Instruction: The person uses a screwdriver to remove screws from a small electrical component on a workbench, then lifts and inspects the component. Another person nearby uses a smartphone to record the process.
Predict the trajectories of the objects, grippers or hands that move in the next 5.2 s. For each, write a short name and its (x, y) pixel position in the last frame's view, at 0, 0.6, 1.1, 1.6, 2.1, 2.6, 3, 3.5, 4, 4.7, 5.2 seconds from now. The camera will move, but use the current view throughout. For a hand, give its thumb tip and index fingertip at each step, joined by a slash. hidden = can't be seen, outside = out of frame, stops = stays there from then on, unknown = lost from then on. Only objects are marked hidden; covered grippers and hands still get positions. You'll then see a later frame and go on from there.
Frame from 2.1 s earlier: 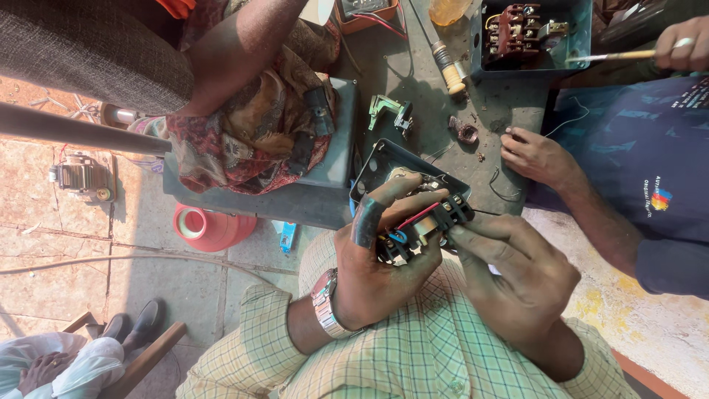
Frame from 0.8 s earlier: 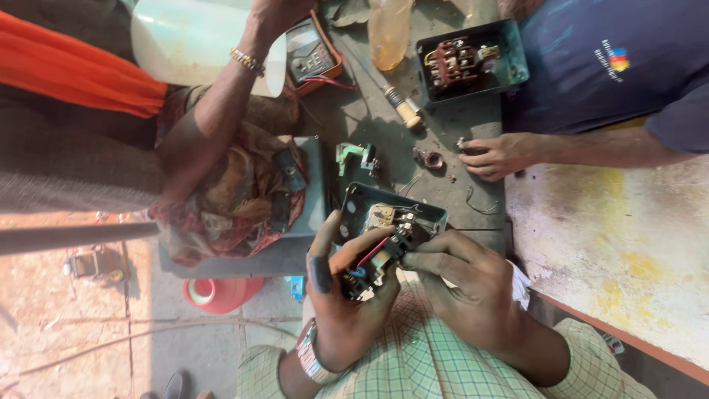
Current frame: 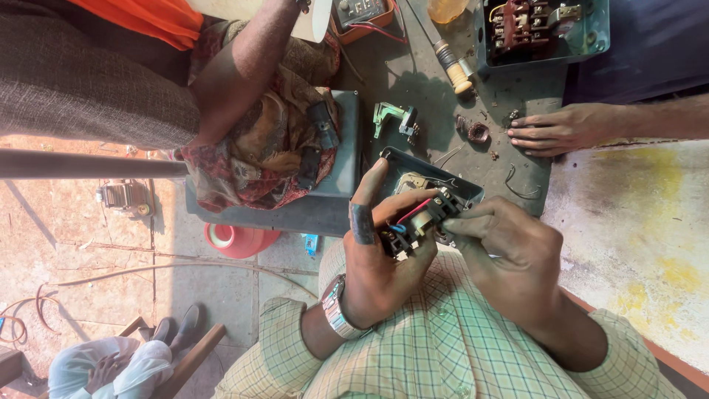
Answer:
black contactor block with red and blue wires: (419, 223) (416, 223) (418, 220) (423, 236) (413, 228) (417, 234) (426, 229) (398, 210) (389, 186) (415, 192) (438, 201)
left hand: (431, 234)/(400, 176) (430, 234)/(410, 186) (433, 229)/(373, 156) (412, 214)/(403, 162) (423, 228)/(366, 148) (438, 246)/(358, 181) (440, 242)/(380, 186) (410, 223)/(390, 177) (400, 205)/(386, 167) (424, 192)/(379, 148) (450, 199)/(393, 150)
right hand: (455, 235)/(450, 221) (456, 231)/(448, 220) (451, 242)/(453, 231) (474, 234)/(486, 219) (464, 239)/(473, 229) (457, 249)/(471, 238) (461, 245)/(475, 237) (441, 217)/(448, 206) (421, 193)/(425, 180) (461, 201)/(464, 192) (488, 211)/(488, 200)

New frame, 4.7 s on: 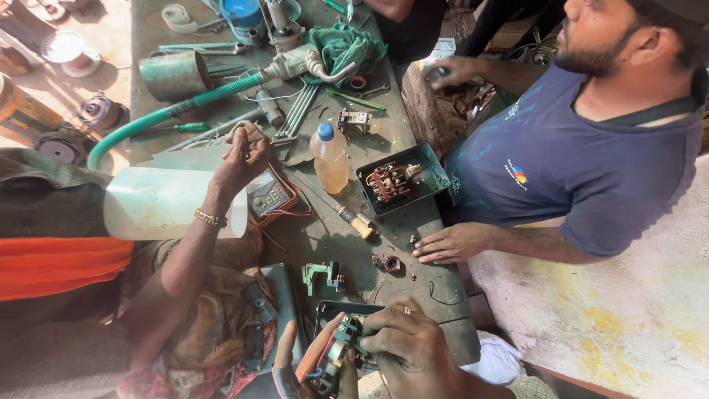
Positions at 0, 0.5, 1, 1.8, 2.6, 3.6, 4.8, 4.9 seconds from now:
black contactor block with red and blue wires: (336, 352) (351, 361) (352, 363) (347, 356) (351, 366) (356, 367) (355, 361) (352, 360)
left hand: (348, 343)/(297, 321) (364, 350)/(303, 328) (366, 354)/(329, 325) (360, 352)/(303, 321) (363, 363)/(341, 336) (368, 365)/(332, 340) (365, 366)/(341, 333) (361, 365)/(338, 333)
right hand: (373, 349)/(368, 345) (392, 354)/(384, 350) (393, 353)/(387, 354) (387, 350)/(379, 349) (390, 352)/(384, 353) (392, 355)/(388, 356) (389, 352)/(382, 349) (384, 353)/(377, 351)

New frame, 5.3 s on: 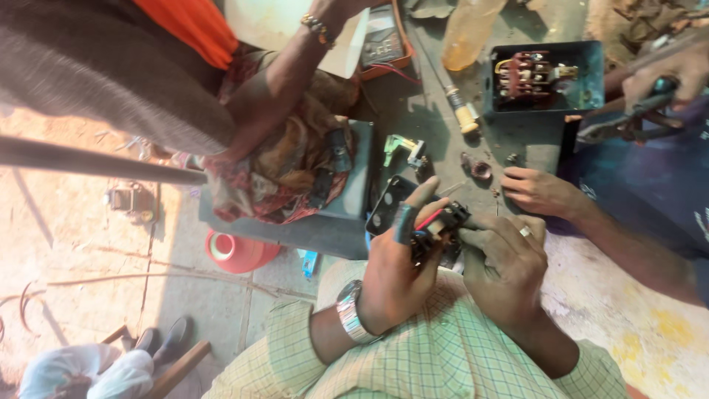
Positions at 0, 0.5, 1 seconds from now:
black contactor block with red and blue wires: (436, 231) (421, 231) (405, 214)
left hand: (440, 242)/(442, 196) (432, 237)/(422, 194) (421, 220)/(402, 169)
right hand: (465, 240)/(462, 233) (458, 235)/(457, 235) (443, 222)/(443, 223)

